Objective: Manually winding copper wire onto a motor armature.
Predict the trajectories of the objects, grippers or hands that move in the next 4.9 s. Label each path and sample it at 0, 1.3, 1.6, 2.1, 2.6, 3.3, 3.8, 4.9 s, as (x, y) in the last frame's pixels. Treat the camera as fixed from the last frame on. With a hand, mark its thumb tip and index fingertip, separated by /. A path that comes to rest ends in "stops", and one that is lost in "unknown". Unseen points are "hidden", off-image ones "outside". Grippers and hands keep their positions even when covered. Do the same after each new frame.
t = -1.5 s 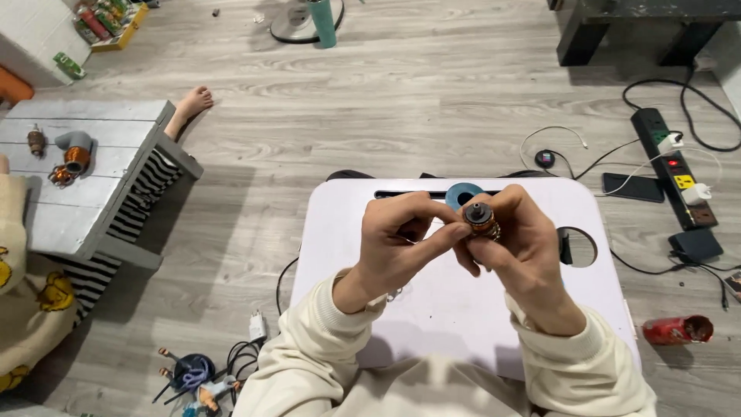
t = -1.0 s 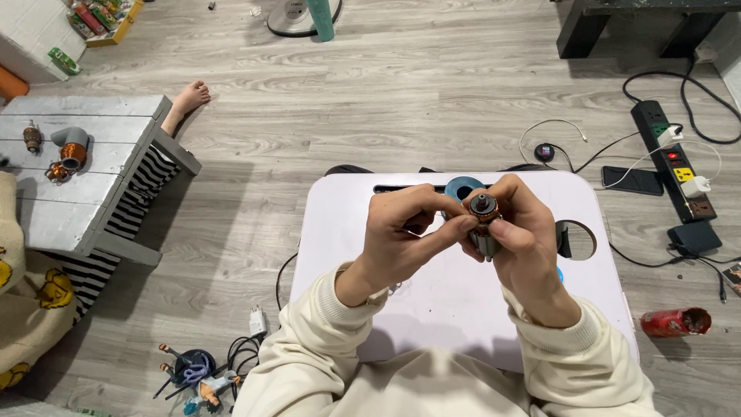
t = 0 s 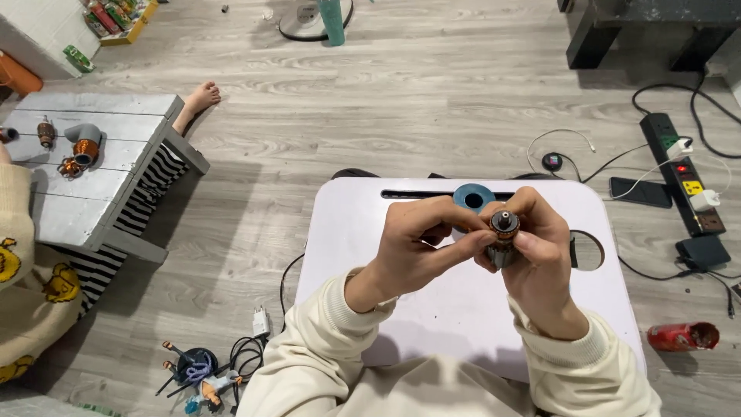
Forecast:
copper-wound motor armature: (502, 233) (499, 235) (505, 237) (508, 247) (493, 258) (490, 277) (492, 277) (480, 251)
left hand: (494, 238)/(490, 235) (492, 240)/(488, 234) (489, 239)/(486, 234) (495, 248)/(496, 222) (484, 263)/(493, 237) (487, 293)/(499, 256) (489, 297)/(505, 256) (485, 267)/(492, 227)
right hand: (517, 240)/(499, 226) (500, 243)/(484, 242) (504, 251)/(484, 251) (518, 258)/(489, 267) (517, 260)/(478, 278) (452, 296)/(469, 297) (452, 302)/(464, 289) (441, 256)/(457, 259)

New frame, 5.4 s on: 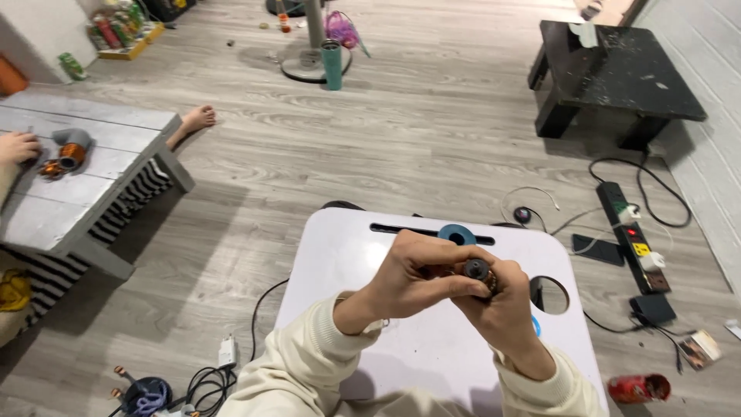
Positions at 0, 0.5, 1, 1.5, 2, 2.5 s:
copper-wound motor armature: (478, 275) (484, 270) (487, 253) (491, 252) (489, 263) (499, 269)
left hand: (478, 294)/(489, 266) (479, 279)/(483, 247) (469, 255)/(467, 247) (465, 259)/(463, 258) (467, 260)/(466, 258) (482, 272)/(483, 268)
right hand: (443, 289)/(454, 284) (449, 273)/(454, 277) (462, 261)/(459, 259) (473, 264)/(466, 257) (497, 266)/(472, 261) (517, 282)/(478, 275)

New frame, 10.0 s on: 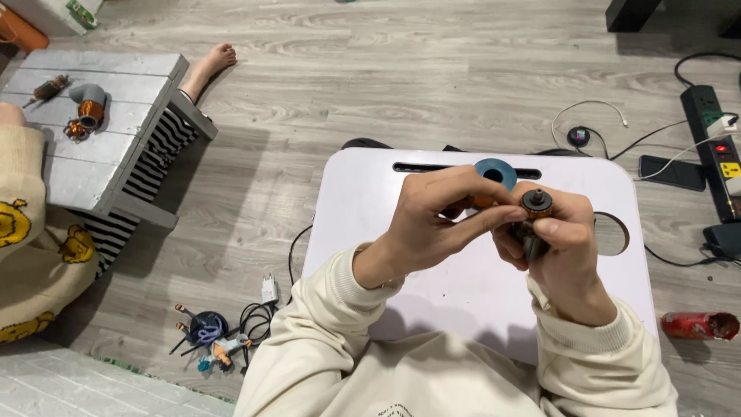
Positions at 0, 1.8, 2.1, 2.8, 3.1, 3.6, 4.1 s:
left hand: (517, 213)/(513, 204) (466, 195)/(455, 207) (473, 210)/(462, 215) (509, 206)/(510, 199) (510, 210)/(508, 205) (510, 213)/(507, 210) (514, 209)/(512, 205)

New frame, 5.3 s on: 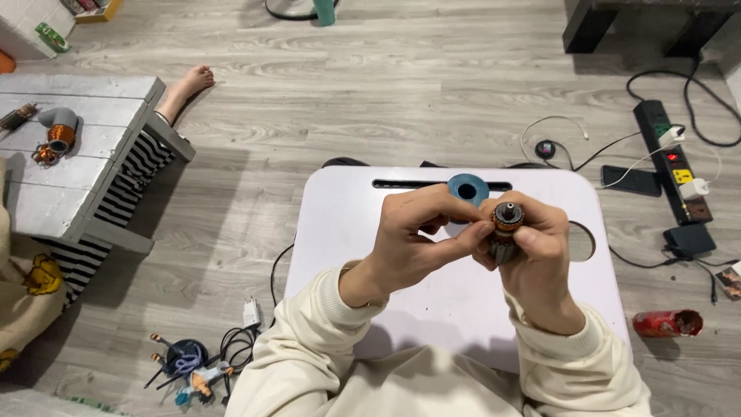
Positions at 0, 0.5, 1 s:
left hand: (492, 228)/(489, 224) (492, 230)/(488, 224) (492, 233)/(495, 207)
right hand: (514, 235)/(485, 230) (508, 242)/(486, 240) (520, 253)/(486, 260)

